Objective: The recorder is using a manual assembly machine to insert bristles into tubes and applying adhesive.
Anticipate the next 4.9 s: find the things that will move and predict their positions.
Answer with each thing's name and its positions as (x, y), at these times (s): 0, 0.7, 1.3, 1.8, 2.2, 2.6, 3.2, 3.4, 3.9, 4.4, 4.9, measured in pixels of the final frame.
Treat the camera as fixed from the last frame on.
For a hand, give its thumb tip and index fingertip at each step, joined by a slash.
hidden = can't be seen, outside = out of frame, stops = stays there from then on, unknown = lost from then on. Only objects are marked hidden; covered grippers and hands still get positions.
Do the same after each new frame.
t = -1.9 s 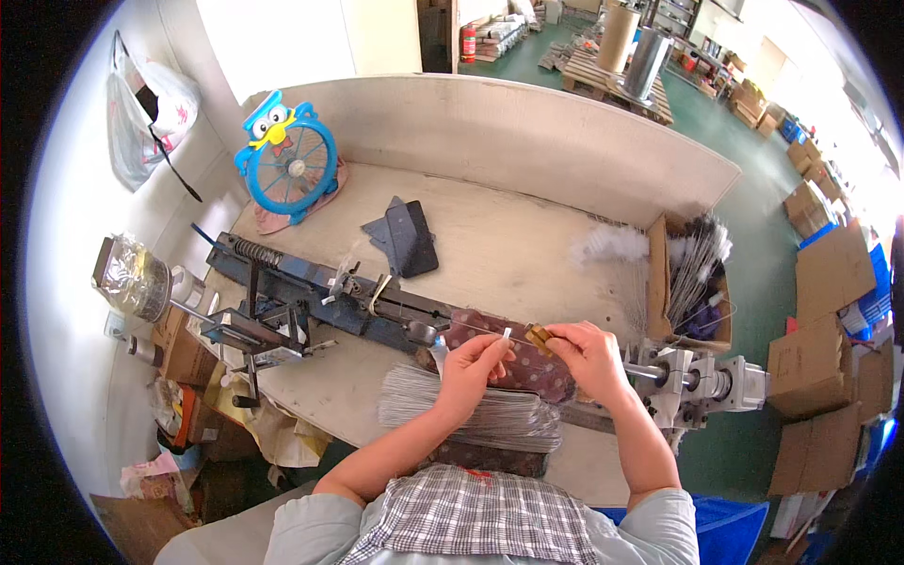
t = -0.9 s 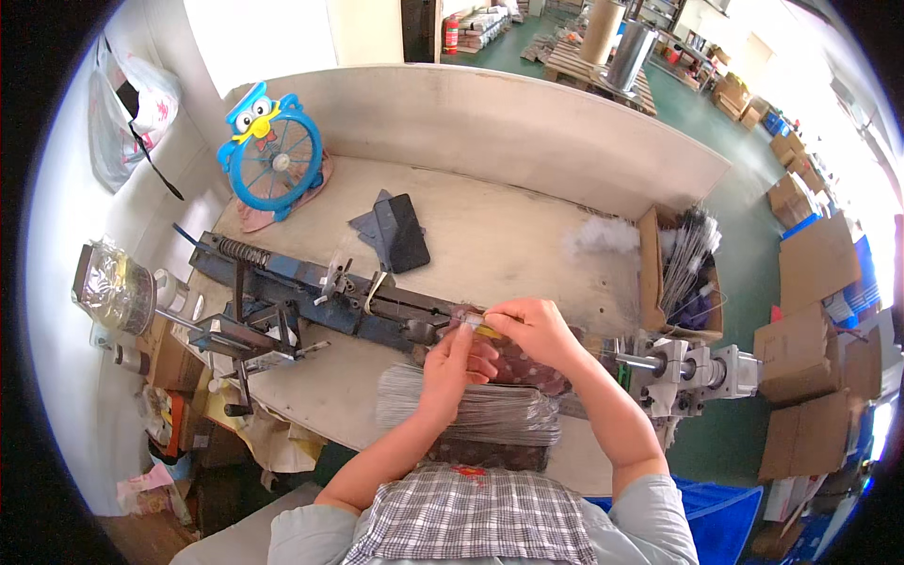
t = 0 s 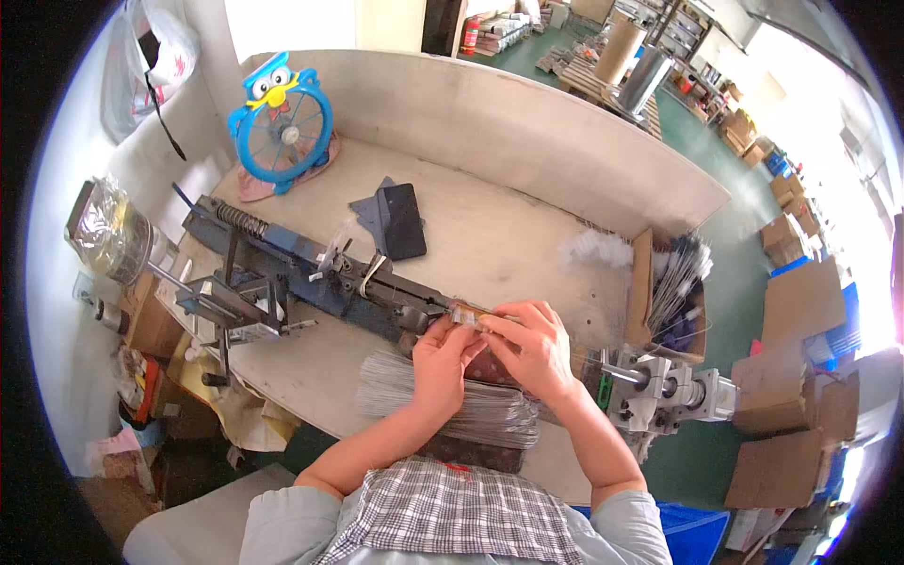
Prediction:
yellow brass bristle clip: (473, 312) (475, 311) (472, 312) (470, 312) (471, 311) (469, 311) (474, 321) (470, 332) stops
white bristle tuft: (465, 318) (468, 317) (470, 317) (468, 319) (468, 319) (466, 318) (474, 326) (490, 322) stops
left hand: (464, 324)/(469, 318) (465, 326)/(470, 315) (453, 323)/(462, 316) (457, 323)/(464, 316) (463, 325)/(468, 316) (464, 324)/(471, 316) (423, 316)/(467, 316) (432, 324)/(464, 321) (219, 357)/(233, 358) (254, 362)/(265, 359) (468, 337)/(486, 353)
right hand: (490, 338)/(488, 320) (490, 340)/(490, 318) (482, 337)/(479, 316) (479, 335)/(479, 316) (486, 338)/(488, 320) (485, 336)/(485, 319) (505, 348)/(506, 339) (509, 346)/(509, 337) (505, 400)/(511, 396) (537, 395)/(531, 390) (547, 403)/(547, 394)

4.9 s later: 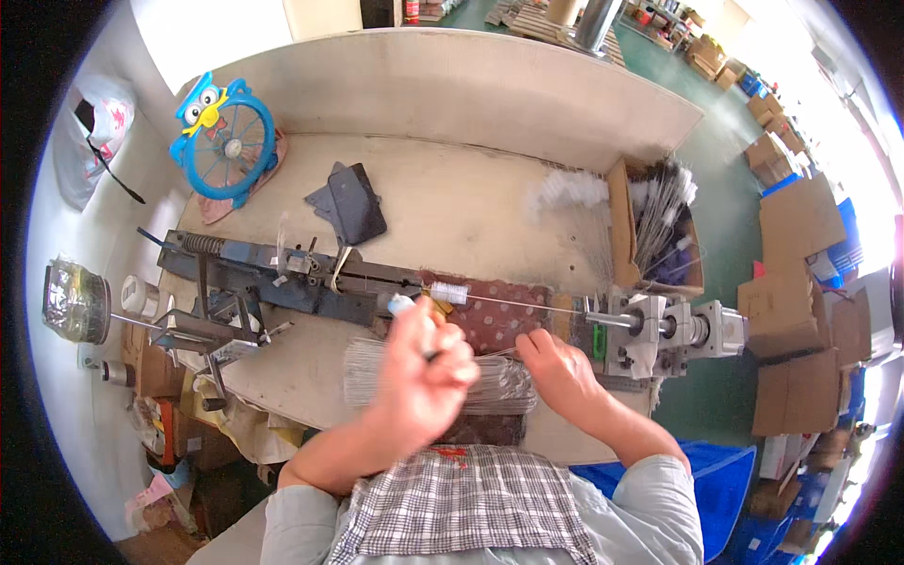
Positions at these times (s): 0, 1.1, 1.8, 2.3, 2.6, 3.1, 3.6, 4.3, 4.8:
yellow brass bristle clip: (441, 305) (441, 305) (441, 305) (441, 305) (441, 305) (441, 318) (458, 329) (506, 302) (437, 281)
white-wrapped clamp lever: (410, 316) (345, 318) (345, 318) (412, 333) (411, 332) (401, 330) (401, 330) (401, 330) hidden
white bristle tuft: hidden hidden hidden hidden hidden hidden (282, 332) (475, 288) (427, 287)
thin metal brush wire: (494, 353) (551, 239) (498, 294) (513, 297) (489, 296) (489, 296) (489, 296) (489, 296) hidden
left hand: (430, 307)/(452, 321) (577, 274)/(577, 269) (409, 344)/(413, 333) (425, 327)/(409, 343) (427, 323)/(425, 325) (318, 328)/(324, 329) (285, 339)/(292, 340) (471, 301)/(480, 302) (422, 294)/(437, 300)
right hand: (536, 361)/(533, 352) (597, 274)/(599, 273) (435, 296)/(437, 289) (422, 288)/(422, 284) (463, 313)/(458, 302) (451, 321)/(450, 310) (477, 330)/(468, 316) (518, 307)/(512, 293) (447, 285)/(449, 277)

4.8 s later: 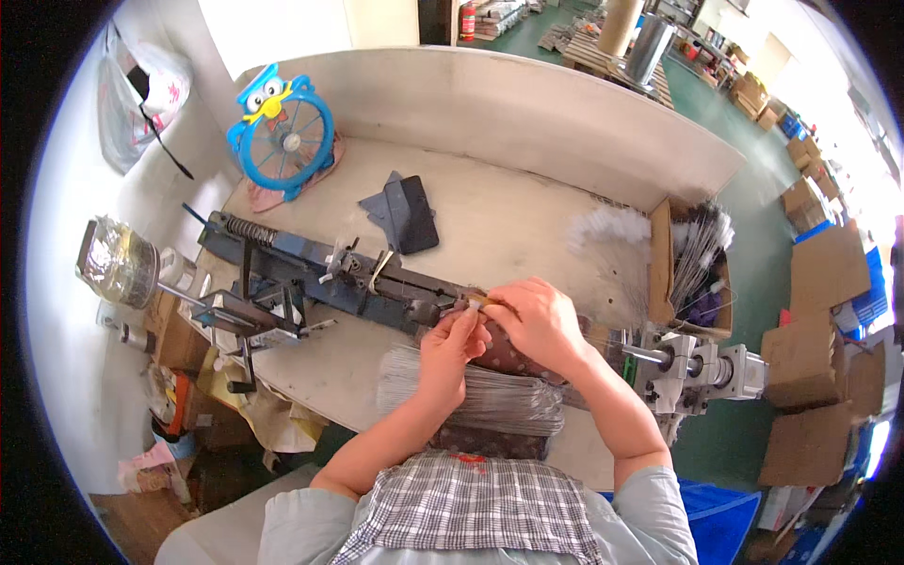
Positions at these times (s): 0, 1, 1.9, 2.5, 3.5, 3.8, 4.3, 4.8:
yellow brass bristle clip: (484, 301) (478, 298) (475, 297) (475, 298) (479, 295) (484, 297) (479, 310) (473, 319)
left hand: (467, 311)/(480, 319) (461, 309)/(470, 304) (463, 311)/(473, 304) (460, 312)/(473, 306) (477, 314)/(481, 308) (464, 307)/(478, 301) (426, 306)/(476, 304) (296, 350)/(310, 346)
right hand: (493, 306)/(496, 298) (487, 323)/(485, 306) (495, 322)/(492, 304) (488, 321)/(486, 304) (499, 325)/(498, 307) (503, 324)/(505, 305) (518, 330)/(518, 321) (531, 384)/(533, 382)

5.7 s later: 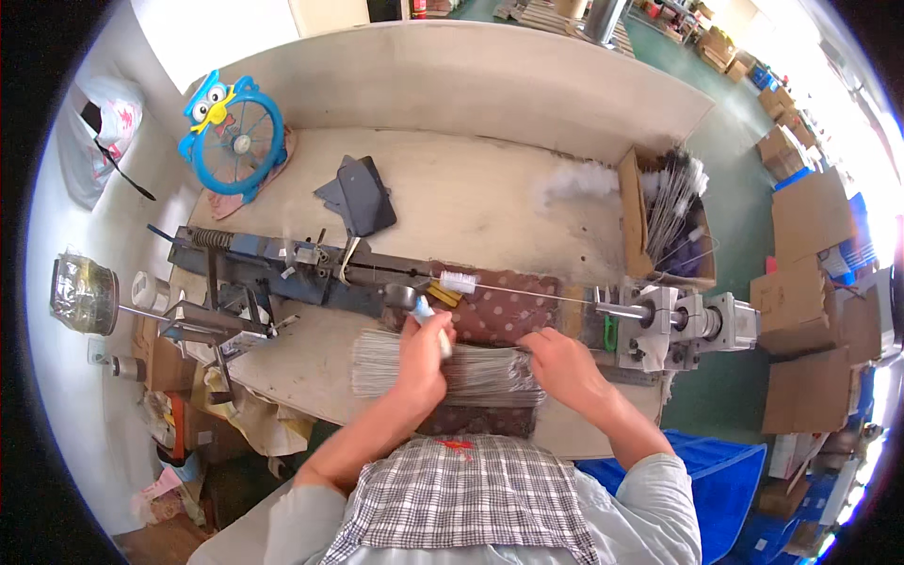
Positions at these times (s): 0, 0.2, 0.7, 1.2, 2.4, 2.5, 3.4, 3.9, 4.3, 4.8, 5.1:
yellow brass bristle clip: (444, 294) (444, 294) (444, 294) (444, 294) hidden hidden (458, 308) (500, 281) (508, 301) (447, 270) (457, 284)
white-wrapped clamp lever: (434, 326) (396, 315) (354, 305) (354, 305) (429, 321) (430, 321) (413, 321) (413, 321) (413, 321) hidden hidden
white bristle tuft: (458, 282) (458, 282) (472, 294) hidden hidden hidden hidden hidden hidden hidden hidden
white bristle tuft: hidden hidden hidden hidden hidden hidden (283, 324) (411, 319) (496, 283) (445, 276) (443, 279)
thin metal brush wire: (501, 350) (528, 347) (611, 149) (573, 296) (528, 290) (529, 291) (484, 287) (484, 287) (484, 287) hidden hidden
left hand: (436, 315)/(438, 313) (384, 285)/(417, 309) (572, 301)/(572, 291) (559, 303)/(573, 277) (433, 309)/(417, 332) (432, 310)/(419, 331) (282, 328)/(293, 329) (398, 327)/(408, 330) (489, 292)/(499, 294) (438, 282)/(451, 289) (425, 281)/(456, 291)
right hand: (534, 362)/(529, 354) (566, 355)/(559, 344) (616, 272)/(608, 257) (586, 293)/(589, 292) (436, 278)/(440, 275) (438, 278)/(441, 273) (475, 315)/(462, 300) (513, 290)/(507, 275) (525, 304)/(521, 289) (462, 276)/(465, 273) (463, 281)/(462, 271)

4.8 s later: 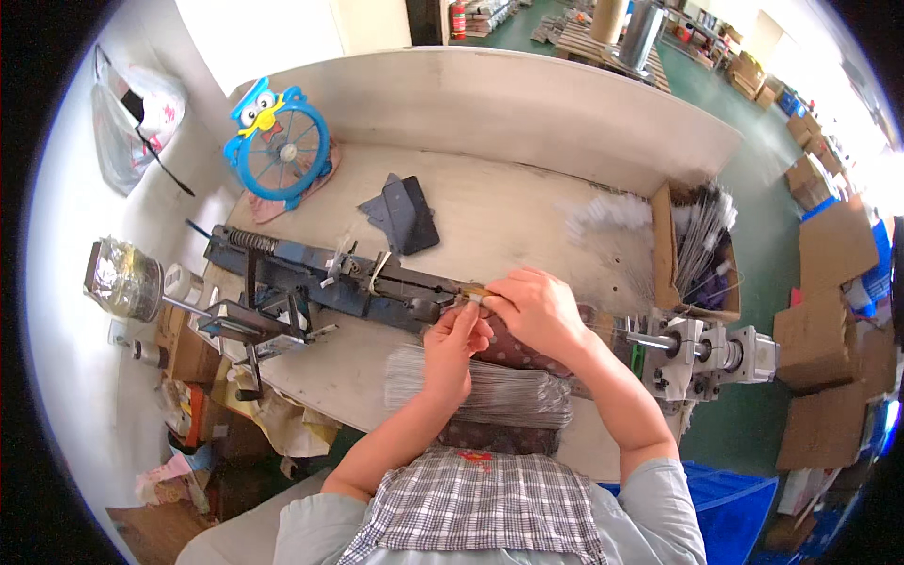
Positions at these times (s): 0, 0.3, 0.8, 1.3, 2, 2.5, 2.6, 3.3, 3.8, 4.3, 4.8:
yellow brass bristle clip: (477, 294) (485, 307) (478, 292) (474, 293) (480, 298) (478, 293) (478, 294) (479, 296) (486, 304) (477, 319) (477, 319)
left hand: (468, 305)/(480, 312) (455, 303)/(485, 314) (464, 307)/(476, 302) (472, 311)/(476, 301) (468, 309)/(476, 301) (473, 309)/(476, 297) (472, 309)/(475, 297) (463, 305)/(476, 295) (427, 305)/(476, 297) (300, 361)/(314, 356) (270, 375)/(280, 371)
right hand: (491, 300)/(495, 297) (493, 305)/(491, 295) (489, 313)/(485, 292) (493, 319)/(486, 302) (490, 319)/(486, 297) (498, 320)/(495, 301) unknown

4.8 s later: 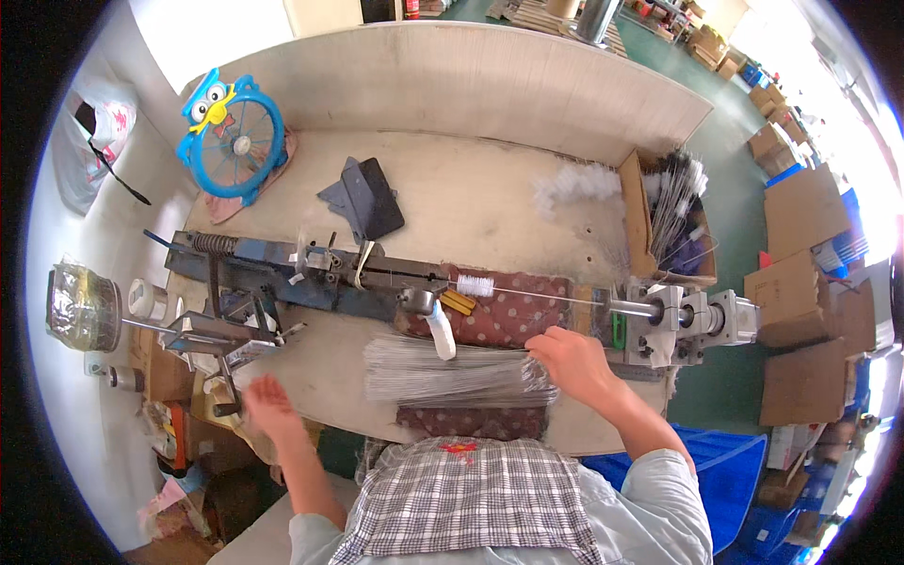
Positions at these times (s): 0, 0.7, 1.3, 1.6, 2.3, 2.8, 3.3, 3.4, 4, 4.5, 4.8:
yellow brass bristle clip: (456, 301) (456, 301) (456, 301) (456, 301) (456, 301) (456, 301) (462, 310) (469, 310) (462, 320) (488, 325) (503, 302)
white-wrapped clamp lever: (441, 329) (387, 320) (371, 315) (371, 315) (374, 318) (439, 330) (430, 327) stops
thin metal brush wire: hidden (553, 337) (590, 133) (571, 285) (527, 296) (519, 288) stops
left hand: (249, 380)/(258, 375) (378, 306)/(420, 321) (550, 296)/(552, 290) (561, 270)/(569, 256) (378, 314)/(404, 317) (443, 312)/(445, 316) (394, 324)/(385, 318) (351, 317)/(351, 314) (251, 385)/(240, 386) (296, 330)/(308, 334) (308, 336)/(315, 340)
right hand: (544, 357)/(533, 348) (605, 345)/(595, 327) (621, 271)/(615, 253) (590, 292)/(593, 288) (437, 284)/(443, 281) (476, 294)/(469, 283) (471, 317)/(471, 309) (476, 315)/(475, 307) (487, 320)/(471, 306) (514, 328)/(497, 310) (528, 300)/(513, 285)

